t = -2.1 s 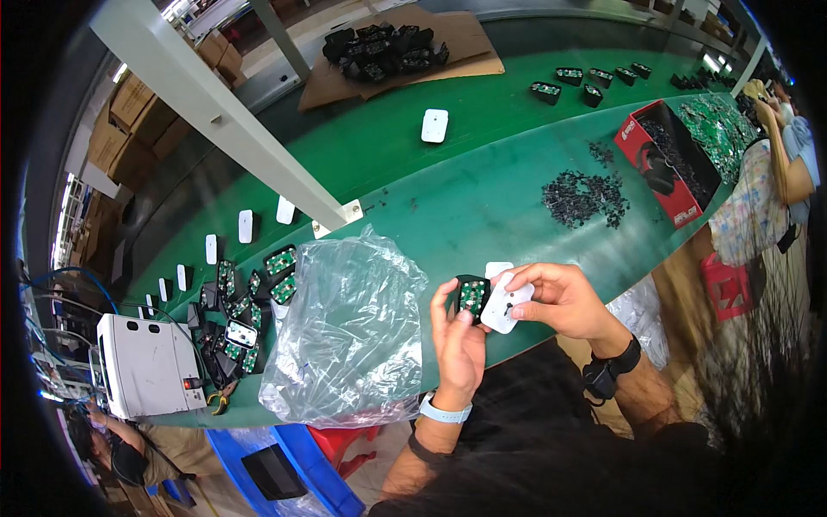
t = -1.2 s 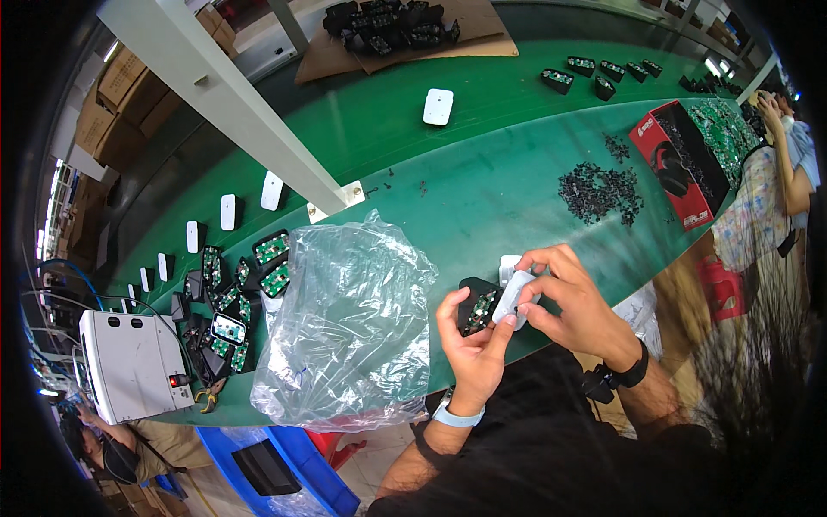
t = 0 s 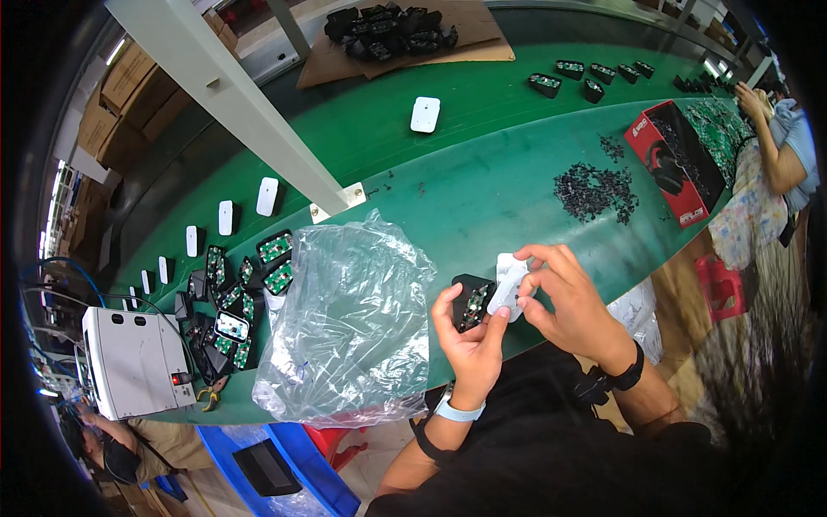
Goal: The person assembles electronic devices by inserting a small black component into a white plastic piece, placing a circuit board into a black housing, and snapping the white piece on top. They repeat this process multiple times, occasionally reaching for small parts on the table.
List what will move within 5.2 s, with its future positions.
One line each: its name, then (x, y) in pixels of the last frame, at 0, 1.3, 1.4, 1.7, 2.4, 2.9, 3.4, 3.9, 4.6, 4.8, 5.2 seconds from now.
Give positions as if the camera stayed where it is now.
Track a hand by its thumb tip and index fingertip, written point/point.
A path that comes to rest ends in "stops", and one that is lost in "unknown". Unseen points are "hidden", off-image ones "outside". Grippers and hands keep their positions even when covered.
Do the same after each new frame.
black housing with circuit board: (472, 302) (472, 300) (472, 300) (469, 300) (471, 298) (482, 296) (483, 300) (500, 292) (506, 291) (504, 291) (478, 282)
white plastic cover with black insert: (508, 291) (505, 310) (504, 310) (504, 312) (518, 306) (535, 301) (533, 304) (526, 301) (522, 295) (520, 292) (497, 284)
left hand: (506, 312)/(454, 284) (502, 314)/(450, 282) (501, 314)/(449, 281) (498, 316)/(449, 279) (472, 309)/(449, 276) (469, 305)/(453, 269) (476, 308)/(459, 272) (497, 315)/(466, 279) (500, 315)/(480, 288) (501, 316)/(485, 292) (484, 308)/(474, 287)
right hand: (523, 305)/(530, 293) (516, 315)/(511, 284) (515, 317)/(508, 284) (513, 337)/(500, 291) (524, 328)/(507, 277) (537, 315)/(522, 269) (538, 316)/(522, 271) (526, 313)/(516, 269) (515, 320)/(509, 267) (515, 322)/(515, 267) (491, 313)/(500, 266)

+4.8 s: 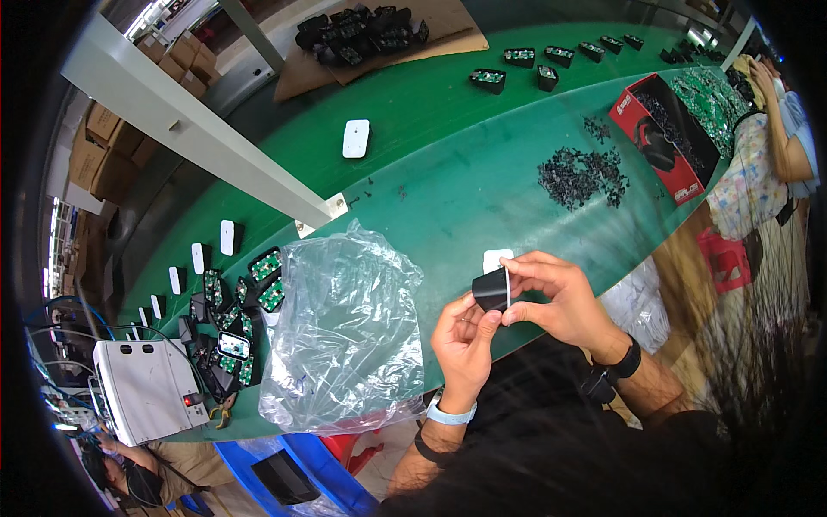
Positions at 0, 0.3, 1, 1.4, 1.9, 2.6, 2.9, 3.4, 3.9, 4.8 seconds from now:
black housing with circuit board: (490, 291) (462, 285) (419, 107) (389, 127) stops
white plastic cover with black insert: (507, 291) (482, 284) (415, 102) (384, 124) stops
clear plastic bag: (342, 330) (342, 330) (342, 330) (342, 330) (350, 331) (394, 298) (384, 288) (339, 283) (211, 289) (303, 501)
white plastic cover: hidden hidden (239, 389) (239, 389) (239, 389) (341, 364) (332, 337) (374, 292) (413, 251) (413, 251)
black housing with circuit board: (271, 296) (271, 296) (271, 296) (271, 296) (271, 296) (277, 317) (276, 329) stops
left hand: (492, 315)/(473, 292) (474, 308)/(462, 288) (499, 351)/(488, 331) (323, 410)/(263, 410) (324, 422)/(327, 421) (296, 329)/(274, 317) (326, 341)/(325, 330) (213, 270)/(220, 268) (89, 381)/(87, 354) (304, 507)/(293, 504)
right hand: (505, 321)/(500, 265) (480, 314)/(484, 265) (411, 118)/(425, 104) (411, 279)/(391, 255) (392, 422)/(327, 362) (439, 345)/(449, 330) (438, 344)/(451, 314) (442, 350)/(423, 267) (434, 363)/(429, 309) (418, 496)/(366, 496)

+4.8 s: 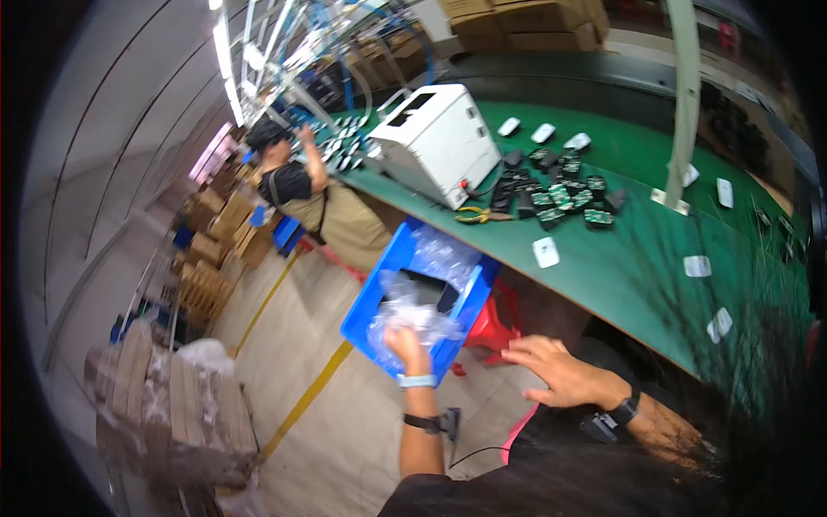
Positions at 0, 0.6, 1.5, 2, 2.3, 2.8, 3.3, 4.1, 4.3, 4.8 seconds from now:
white plastic cover: (718, 324) (718, 324) (718, 324) (718, 324) (718, 324) (739, 344) stops
white plastic cover: (696, 266) (696, 266) (696, 266) (696, 266) (696, 266) (728, 294) (731, 295) stops
white plastic cover: (545, 252) (545, 252) (523, 246) (595, 264) (695, 294) (698, 311) (704, 311) (714, 313) stops
black housing with circuit board: (598, 218) (598, 218) (598, 218) (598, 218) (598, 218) (598, 218) (583, 193) hidden hidden hidden
bag full of white covers: hidden (699, 483) hidden hidden hidden hidden (689, 311) (629, 223) stops
left hand: (410, 324)/(407, 313) (616, 303)/(619, 292) (525, 255)/(499, 238) (592, 277)/(580, 252) (688, 306)/(690, 274) (728, 342)/(734, 307) (616, 218)/(615, 200) (602, 282)/(602, 235) (594, 287)/(589, 244) (635, 301)/(632, 285)
right hand: (530, 396)/(513, 354) (678, 513)/(678, 511) (680, 490)/(665, 485) (691, 498)/(668, 499) (678, 504)/(666, 505) (705, 468)/(705, 460) (694, 393)/(709, 363) (618, 269)/(647, 248) (612, 266)/(637, 241) (639, 279)/(627, 293)

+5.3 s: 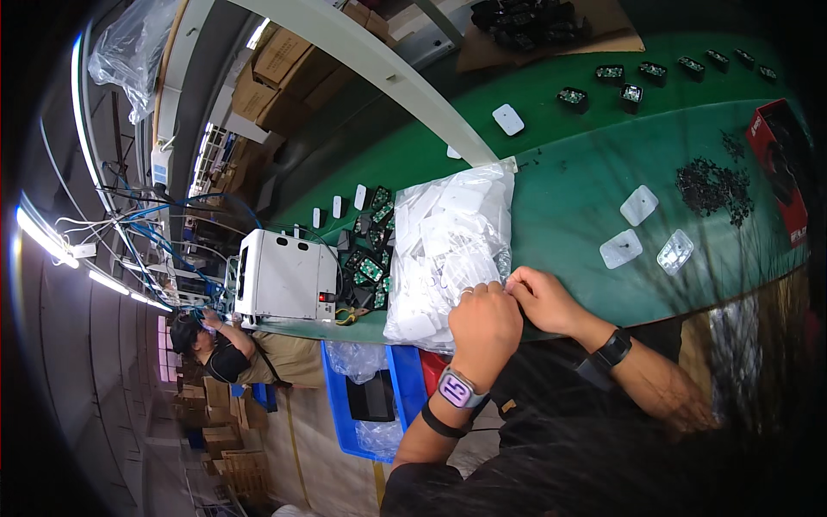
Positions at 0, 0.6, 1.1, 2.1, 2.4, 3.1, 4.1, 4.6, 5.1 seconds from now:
white plastic cover: hidden hidden hidden hidden hidden hidden (562, 259) (574, 260) (586, 252)
white plastic cover: hidden hidden hidden hidden hidden hidden (574, 261) (597, 265) (597, 265)
left hand: (505, 292)/(496, 303) (508, 287)/(489, 294) (505, 287)/(500, 289) (459, 269)/(452, 272) (440, 255)/(457, 241) (485, 240)/(480, 233) (566, 304)/(566, 276) (583, 300)/(580, 285) (576, 270)/(570, 256)
right hand: (509, 285)/(510, 291) (512, 279)/(509, 286) (511, 285)/(513, 291) (522, 297)/(516, 283) (527, 295)/(527, 277) (511, 252)/(514, 244) (600, 313)/(600, 284) (712, 230)/(713, 225) (704, 226)/(704, 219)

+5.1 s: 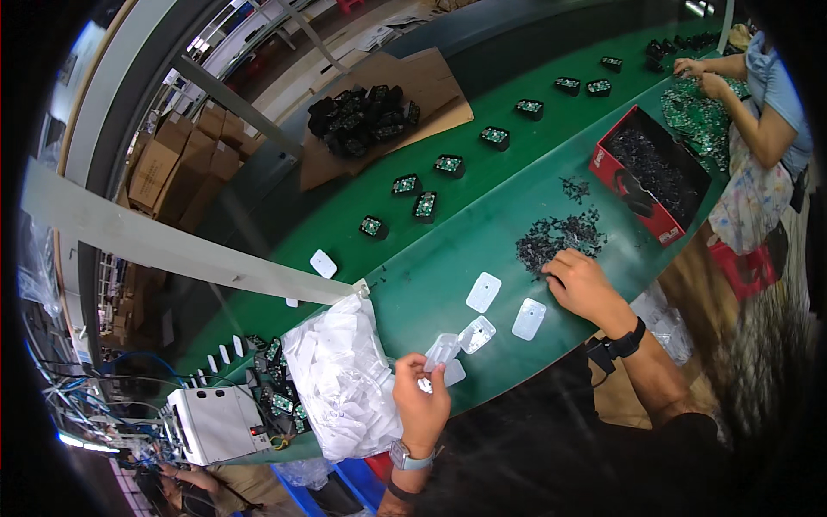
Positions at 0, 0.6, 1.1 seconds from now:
white plastic cover: (442, 350) (437, 360) (431, 396)
left hand: (439, 367)/(429, 359) (445, 377)/(427, 353) (430, 402)/(420, 379)
right hand: (553, 279)/(551, 273) (546, 279)/(548, 276) (452, 400)/(449, 394)

